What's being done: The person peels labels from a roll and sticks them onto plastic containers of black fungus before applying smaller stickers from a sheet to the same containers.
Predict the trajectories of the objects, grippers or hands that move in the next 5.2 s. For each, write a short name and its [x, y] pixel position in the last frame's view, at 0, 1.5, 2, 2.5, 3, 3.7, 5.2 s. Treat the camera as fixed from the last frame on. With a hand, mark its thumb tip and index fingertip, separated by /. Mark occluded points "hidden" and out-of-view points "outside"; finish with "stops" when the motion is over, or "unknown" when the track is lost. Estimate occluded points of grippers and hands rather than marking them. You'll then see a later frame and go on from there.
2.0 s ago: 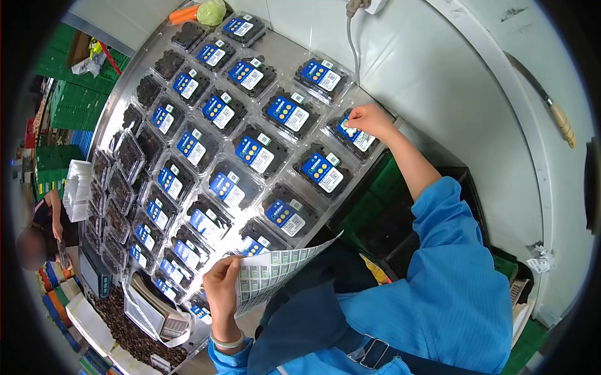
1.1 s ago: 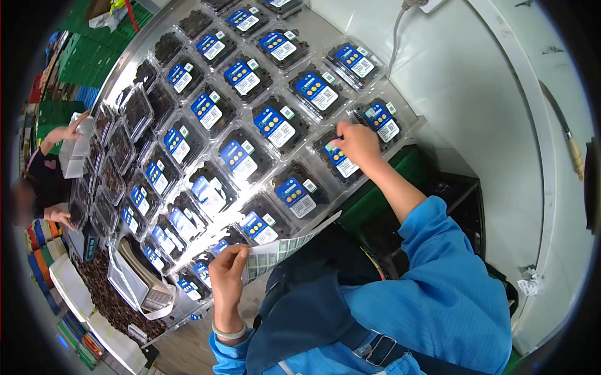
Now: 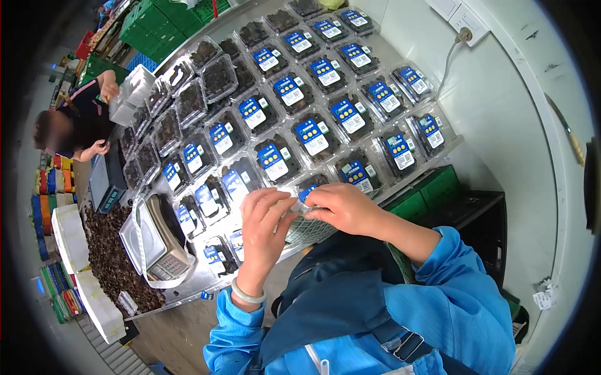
sheet of small green stickers: [308, 228] [301, 164] [308, 152] [311, 151] [305, 156] [298, 150] [306, 119]
left hand: [293, 216]/[292, 202] [284, 136]/[283, 141] [276, 134]/[274, 140] [282, 137]/[279, 141] [275, 147]/[271, 150] [271, 143]/[267, 142] [289, 117]/[284, 114]
right hand: [309, 217]/[311, 207] [316, 134]/[314, 124] [391, 61]/[392, 63] [411, 74]/[416, 70] [380, 83]/[385, 76] [321, 103]/[320, 98] [318, 106]/[315, 95]

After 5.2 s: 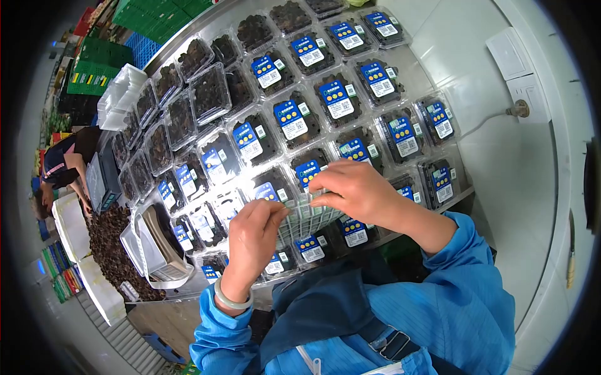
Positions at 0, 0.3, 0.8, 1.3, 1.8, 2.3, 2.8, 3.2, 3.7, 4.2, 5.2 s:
sheet of small green stickers: [302, 223] [308, 235] [312, 216] [308, 188] [309, 179] [311, 171] [302, 166] [290, 158] [279, 160] [271, 177] [264, 180]
small green sticker: hidden hidden [334, 138] [367, 69] stops
left hand: [284, 213]/[278, 210] [293, 211]/[288, 209] [292, 182]/[294, 185] [292, 164]/[292, 164] [292, 158]/[292, 159] [290, 155]/[290, 156] [281, 149]/[280, 149] [278, 133]/[275, 120] [270, 144]/[265, 143] [266, 151]/[261, 153] [251, 157]/[252, 160]
right hand: [318, 206]/[316, 190] [320, 204]/[312, 193] [341, 141]/[341, 134] [366, 69]/[372, 71] [380, 16]/[382, 13] [368, 13]/[372, 9] [328, 26]/[334, 18] [302, 135]/[303, 129] [300, 135]/[297, 123] [282, 144]/[276, 138] [294, 39]/[305, 36]

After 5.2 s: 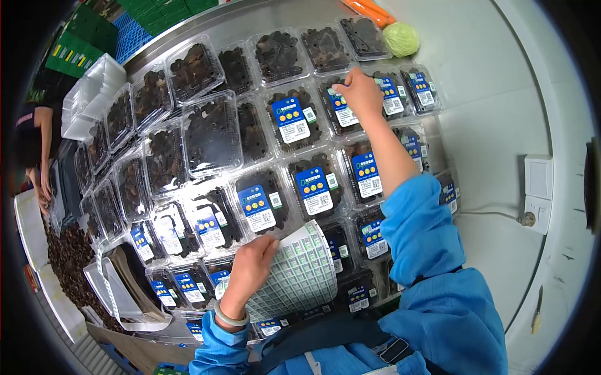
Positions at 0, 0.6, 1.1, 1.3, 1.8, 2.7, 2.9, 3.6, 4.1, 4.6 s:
sheet of small green stickers: [293, 275] [292, 282] [298, 291] [295, 294] [295, 297] [305, 298] [312, 313] outside outside [188, 363]
left hand: [276, 245]/[274, 245] [278, 255]/[276, 255] [286, 264]/[285, 263] [282, 267]/[280, 266] [291, 266]/[286, 258] [289, 266]/[284, 262] [290, 279]/[285, 275] [269, 366]/[265, 365] outside [180, 339]/[177, 334]
right hand: [335, 87]/[349, 87] [298, 98]/[305, 90] [307, 175]/[308, 160] [303, 175]/[305, 166] [318, 257]/[310, 247] [351, 174]/[358, 160] [320, 285]/[313, 264] [319, 373]/[330, 363] outside [203, 360]/[200, 357]

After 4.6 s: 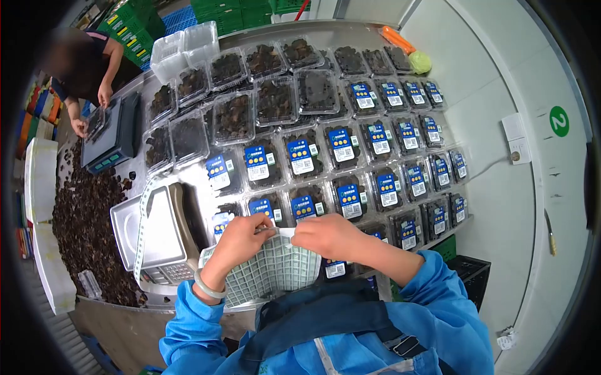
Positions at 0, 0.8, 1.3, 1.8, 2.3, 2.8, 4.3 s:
sheet of small green stickers: [272, 267] [265, 235] [242, 238] [222, 237] [209, 243] [207, 250] [319, 274]
left hand: [273, 233]/[269, 229] [258, 213]/[255, 209] [231, 217]/[228, 213] [217, 217]/[214, 214] [201, 224]/[199, 219] [200, 231]/[197, 226] [296, 252]/[291, 248]
right hand: [305, 247]/[301, 243] [305, 137]/[312, 137] [266, 147]/[271, 141] [240, 175]/[244, 172] [215, 162]/[217, 161] [212, 163]/[219, 161] [363, 233]/[363, 231]

